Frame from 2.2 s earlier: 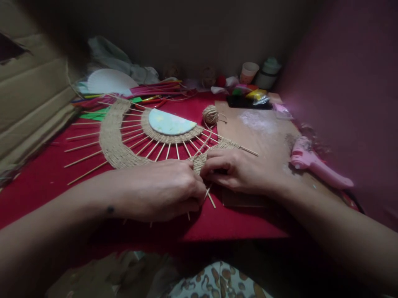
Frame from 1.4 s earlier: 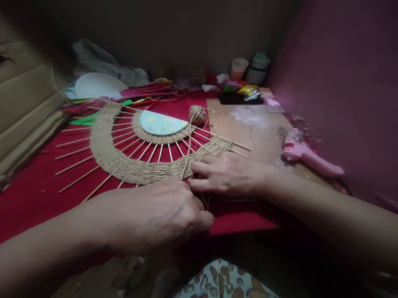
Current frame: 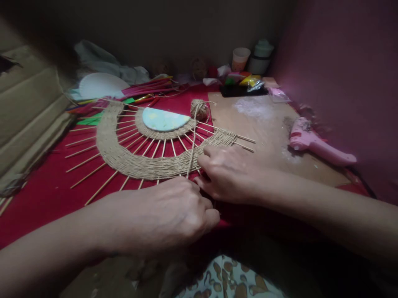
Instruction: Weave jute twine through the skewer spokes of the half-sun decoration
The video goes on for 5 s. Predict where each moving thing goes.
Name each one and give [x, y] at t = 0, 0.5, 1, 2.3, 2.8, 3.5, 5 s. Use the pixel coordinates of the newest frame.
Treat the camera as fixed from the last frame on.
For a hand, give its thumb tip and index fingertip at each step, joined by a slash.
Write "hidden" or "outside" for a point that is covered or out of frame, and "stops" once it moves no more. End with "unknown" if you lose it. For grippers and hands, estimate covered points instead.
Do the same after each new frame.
woven half-sun decoration with skewer spokes: [162, 134] [162, 134] [159, 133] [153, 135] [151, 136] [139, 142] [146, 143]
jute twine strand: [188, 172] [188, 173] [177, 177] [163, 177] [167, 177] [140, 199] [123, 185]
left hand: [203, 221]/[196, 236] [202, 224]/[197, 240] [169, 183]/[159, 195] [157, 183]/[153, 192] [156, 185]/[154, 195] [136, 202]/[133, 213] [116, 189]/[120, 195]
right hand: [199, 174]/[204, 169] [201, 173]/[207, 177] [199, 159]/[211, 171] [202, 102]/[203, 115] [200, 119]/[194, 121] [168, 160]/[165, 157] [158, 193]/[163, 194]

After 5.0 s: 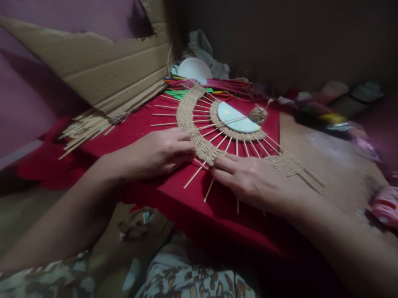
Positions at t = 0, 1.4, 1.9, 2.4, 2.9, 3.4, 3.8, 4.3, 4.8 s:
jute twine strand: [197, 157] [163, 173] [163, 164] [172, 152] [174, 149] [178, 136] [185, 138] [201, 147] [195, 153]
left hand: [193, 158]/[189, 163] [149, 176]/[159, 183] [154, 164]/[159, 170] [161, 153]/[166, 160] [166, 149]/[164, 160] [176, 137]/[176, 143] [185, 144]/[183, 148] [201, 156]/[200, 159] [191, 156]/[190, 158]
right hand: [219, 179]/[217, 182] [191, 159]/[189, 161] [190, 160]/[188, 162] [216, 148]/[219, 135] [224, 137]/[219, 136] [227, 138]/[229, 123] [234, 140]/[230, 121] [239, 144]/[228, 120] [241, 141]/[234, 120]

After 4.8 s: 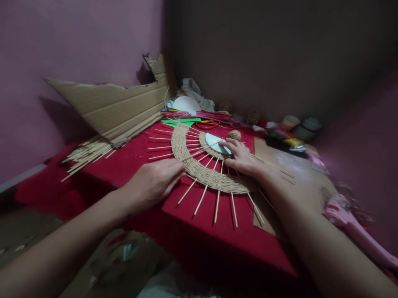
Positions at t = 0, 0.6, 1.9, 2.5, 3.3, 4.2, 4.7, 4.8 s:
small ball of jute twine: [234, 136] [231, 135] [228, 125] stops
jute twine strand: [186, 172] [180, 174] [177, 174] [176, 171] [174, 169] [166, 168] [157, 182] [156, 183]
left hand: [183, 175]/[182, 177] [179, 176]/[178, 178] [176, 174]/[176, 176] [172, 169]/[174, 174] [174, 168]/[173, 171] [164, 169]/[163, 170] [152, 182]/[154, 186] [151, 184]/[153, 188]
right hand: [225, 161]/[218, 144] [223, 147]/[228, 130] [204, 173]/[198, 175] [203, 174]/[198, 176] [199, 181]/[194, 183] [178, 170]/[179, 173] stops

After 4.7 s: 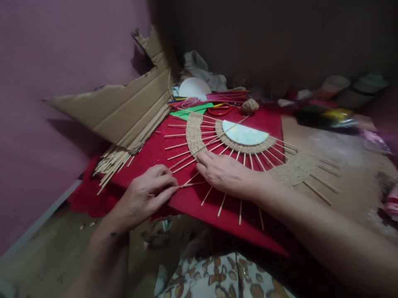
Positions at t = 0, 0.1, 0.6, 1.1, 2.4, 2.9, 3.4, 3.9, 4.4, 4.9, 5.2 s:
woven half-sun decoration with skewer spokes: [241, 147] [241, 147] [242, 147] [243, 147] [240, 147] [242, 147] [242, 148] [242, 150] [240, 151] [240, 149] [248, 143]
jute twine strand: [180, 186] [179, 187] [177, 184] [189, 152] [174, 154] [167, 162] [173, 147] [190, 141] [189, 139] [191, 140] [198, 148]
left hand: [176, 187]/[178, 189] [175, 190]/[177, 192] [174, 185]/[175, 187] [188, 151]/[183, 154] [172, 154]/[172, 156] [165, 160]/[163, 164] [168, 150]/[169, 155] [189, 146]/[188, 148] [190, 146]/[187, 146] [189, 149]/[188, 147] [196, 156]/[196, 154]
right hand: [200, 170]/[199, 172] [200, 170]/[199, 172] [200, 169]/[199, 172] [206, 163]/[203, 164] [190, 148]/[187, 152] [184, 151]/[184, 153] unknown

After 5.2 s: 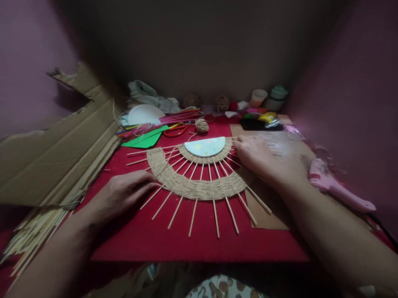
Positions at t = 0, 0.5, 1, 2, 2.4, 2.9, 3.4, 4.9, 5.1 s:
left hand: [155, 188]/[157, 185] [153, 183]/[155, 181] [153, 177]/[150, 180] [159, 188]/[158, 188] [158, 187]/[157, 189] [158, 186]/[158, 184] [159, 186]/[161, 181] [159, 184]/[163, 184] [159, 184]/[163, 184]
right hand: [237, 147]/[236, 151] [238, 147]/[235, 150] [238, 148]/[234, 149] [235, 145]/[230, 147] [234, 146]/[230, 148] [234, 146]/[231, 148] [233, 145]/[226, 144] [198, 151]/[196, 150] [194, 159]/[193, 152]

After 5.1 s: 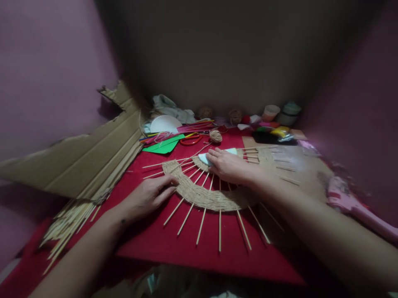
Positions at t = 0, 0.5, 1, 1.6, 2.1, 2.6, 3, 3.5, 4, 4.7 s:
jute twine strand: [178, 181] [178, 179] [178, 178] [179, 179] [174, 177] [169, 182] [161, 184] [160, 183] [156, 182] [145, 192]
left hand: [176, 189]/[178, 189] [176, 189]/[177, 190] [176, 188]/[177, 190] [174, 187]/[178, 188] [169, 186]/[171, 189] [168, 188]/[172, 190] [159, 182]/[159, 187] [158, 181]/[155, 185] [155, 184]/[154, 187] [144, 190]/[143, 190]
right hand: [207, 168]/[206, 161] [203, 148]/[206, 153] [198, 149]/[202, 152] [199, 149]/[204, 152] [200, 149]/[204, 152] [173, 181]/[172, 183] [176, 187]/[173, 190] [175, 183]/[172, 187] [163, 179]/[164, 181] [165, 180]/[166, 181]

